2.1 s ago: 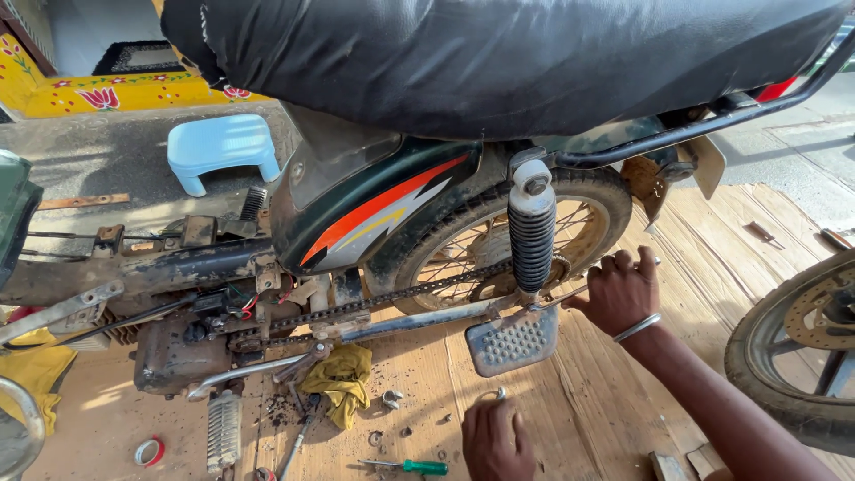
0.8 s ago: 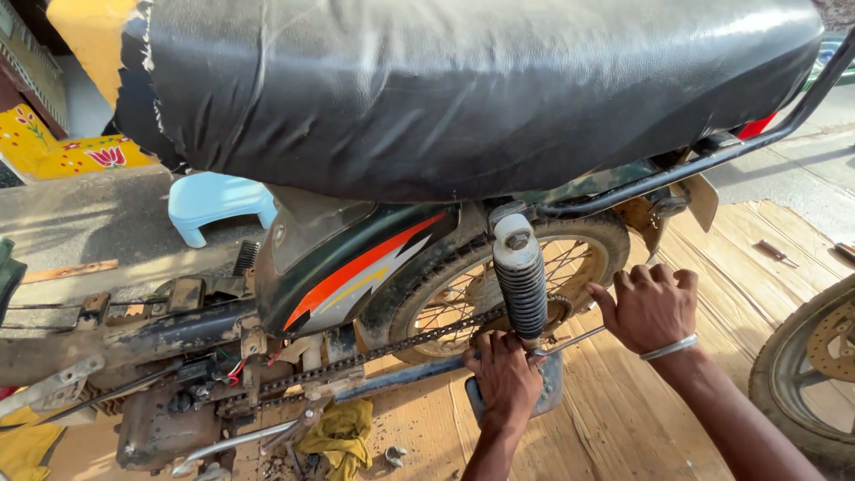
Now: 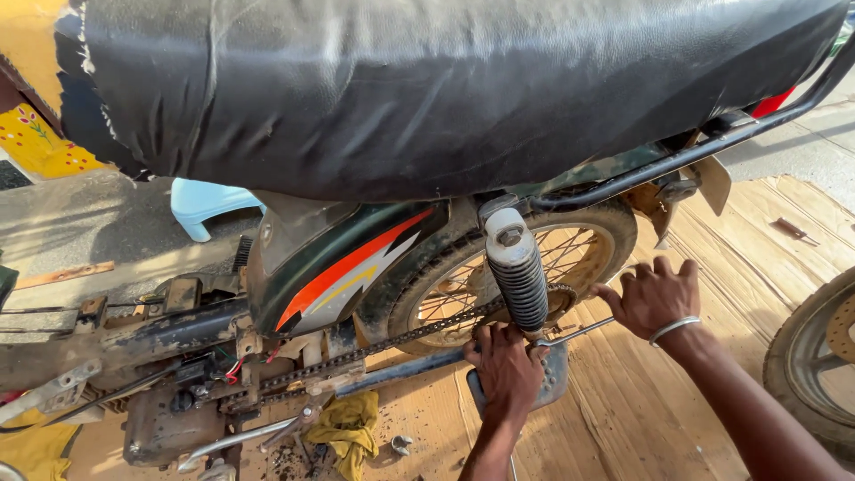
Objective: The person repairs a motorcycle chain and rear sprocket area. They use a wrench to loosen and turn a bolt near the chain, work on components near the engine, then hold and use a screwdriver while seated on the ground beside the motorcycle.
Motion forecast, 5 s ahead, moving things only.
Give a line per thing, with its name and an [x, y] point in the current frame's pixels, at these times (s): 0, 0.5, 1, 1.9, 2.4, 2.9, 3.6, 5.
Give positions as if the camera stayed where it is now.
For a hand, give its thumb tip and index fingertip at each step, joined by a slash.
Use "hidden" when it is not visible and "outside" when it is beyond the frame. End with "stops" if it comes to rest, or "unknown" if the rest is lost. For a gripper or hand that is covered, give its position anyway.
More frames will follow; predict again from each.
silver ring wrench: [604, 322] [615, 327] [600, 339] [594, 348] [589, 341] [589, 353] [596, 334] [577, 340]
right hand: [604, 271]/[633, 284] [609, 277]/[640, 257] [597, 303]/[624, 271] [596, 322]/[604, 279] [592, 320]/[600, 282] [572, 361]/[582, 357] [561, 350]/[589, 342] [566, 284]/[613, 299]

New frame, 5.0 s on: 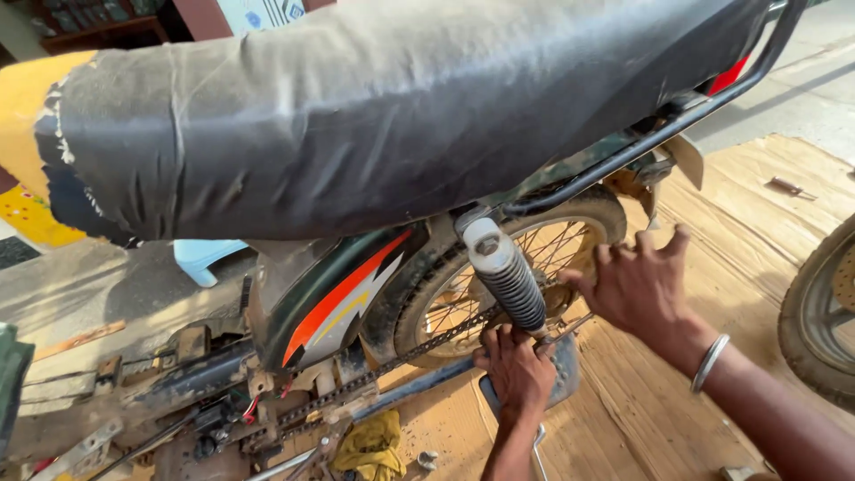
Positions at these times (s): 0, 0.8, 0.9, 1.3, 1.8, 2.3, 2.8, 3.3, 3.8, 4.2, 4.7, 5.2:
silver ring wrench: [585, 319] [592, 314] [595, 305] [599, 303] [605, 320] [612, 339] [506, 447] [463, 397] [458, 405] [467, 408] [508, 315] [486, 307]
left hand: [554, 346]/[534, 334] [555, 349]/[534, 337] [557, 331]/[536, 324] [563, 328]/[539, 312] [571, 336]/[549, 316] [492, 411]/[484, 414] outside outside outside outside outside outside
right hand: [564, 266]/[614, 273] [589, 285]/[636, 278] [591, 281]/[624, 254] [568, 256]/[601, 242] unknown

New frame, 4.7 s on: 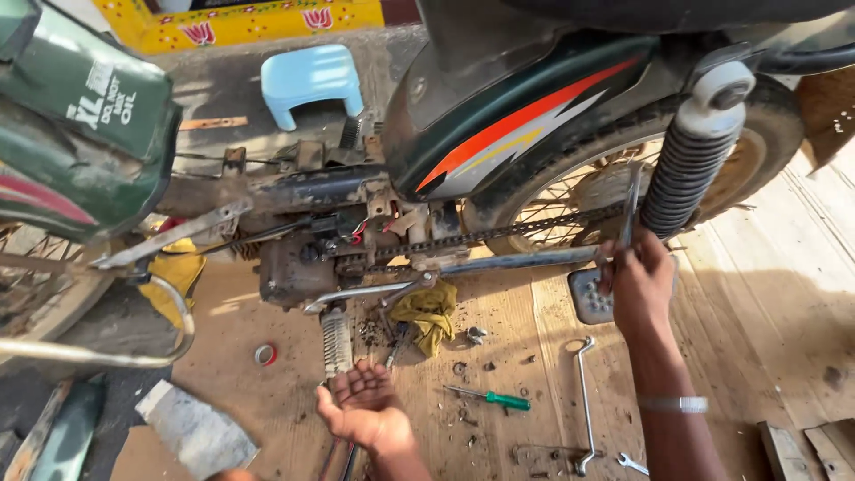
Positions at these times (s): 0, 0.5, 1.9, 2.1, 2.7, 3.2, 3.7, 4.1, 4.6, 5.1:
silver ring wrench: [629, 220] [614, 203] [625, 183] [614, 189] [560, 238] [563, 276] [586, 269] [591, 292] [585, 297] [493, 384]
left hand: [314, 391]/[340, 381] [323, 375]/[350, 354] [339, 343]/[324, 339] [336, 344]/[331, 334] [335, 337]/[328, 330] [338, 346]/[331, 337] [338, 352]/[332, 341] [333, 348]/[328, 339] [330, 350]/[324, 341] [413, 381]/[450, 368]
right hand: [619, 249]/[611, 238] [603, 235]/[599, 241] [606, 215]/[629, 175] [602, 220]/[620, 182] [566, 272]/[562, 240] [576, 324]/[568, 272] [577, 318]/[589, 283] [580, 326]/[587, 306] [569, 317]/[565, 313] [520, 405]/[514, 422]

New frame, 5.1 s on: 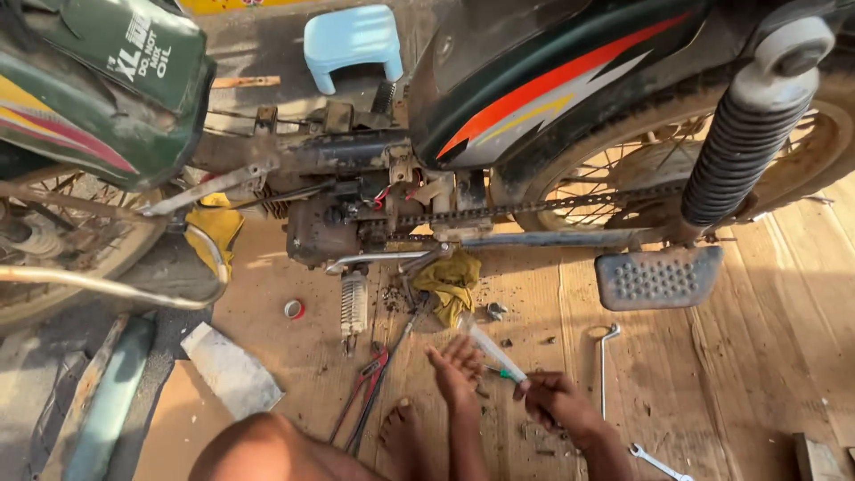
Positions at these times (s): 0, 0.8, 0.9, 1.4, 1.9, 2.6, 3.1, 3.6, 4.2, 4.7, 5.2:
silver ring wrench: [500, 355] [481, 420] [483, 421] [434, 454] stops
green-handled screwdriver: [502, 373] [507, 369] [508, 371] [517, 371] [512, 376] [522, 381] [521, 378] [521, 378] [521, 373] [524, 377] [517, 375]
small metal washer: [476, 338] [476, 338] [476, 338] [476, 338] [476, 338] [460, 350] [454, 347] [447, 360] [443, 361] [441, 367] [435, 366]
left hand: [423, 347]/[460, 338] [441, 369]/[435, 377] [443, 376]/[429, 379] [495, 387]/[472, 381] [488, 389]/[479, 385] [472, 350]/[461, 338] [472, 351]/[464, 345] [454, 347]/[450, 347] [450, 353]/[447, 351] [443, 349]/[444, 357] [442, 350]/[440, 362]
right hand: [526, 379]/[519, 395] [526, 386]/[525, 370] [526, 389]/[526, 374] [535, 391]/[537, 376] [535, 395]/[535, 378] [536, 398]/[542, 387] [535, 399]/[541, 387] [504, 380]/[501, 370] [485, 383]/[478, 375] [481, 370]/[481, 355] [475, 369]/[478, 362]

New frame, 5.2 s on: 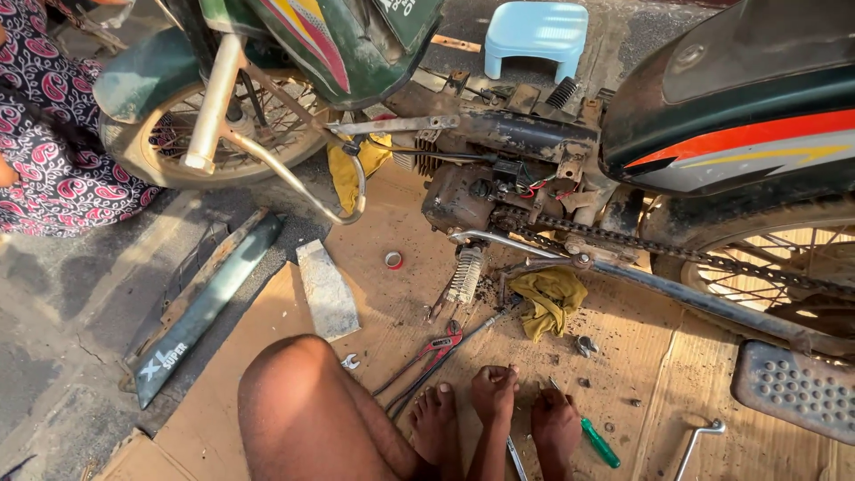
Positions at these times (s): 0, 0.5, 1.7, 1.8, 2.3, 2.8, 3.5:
left hand: [515, 362]/[508, 372] [513, 370]/[507, 359] [512, 182]/[501, 161] [503, 182]/[496, 166] [512, 178]/[494, 155] [501, 172]/[489, 170] [524, 175]/[485, 182]

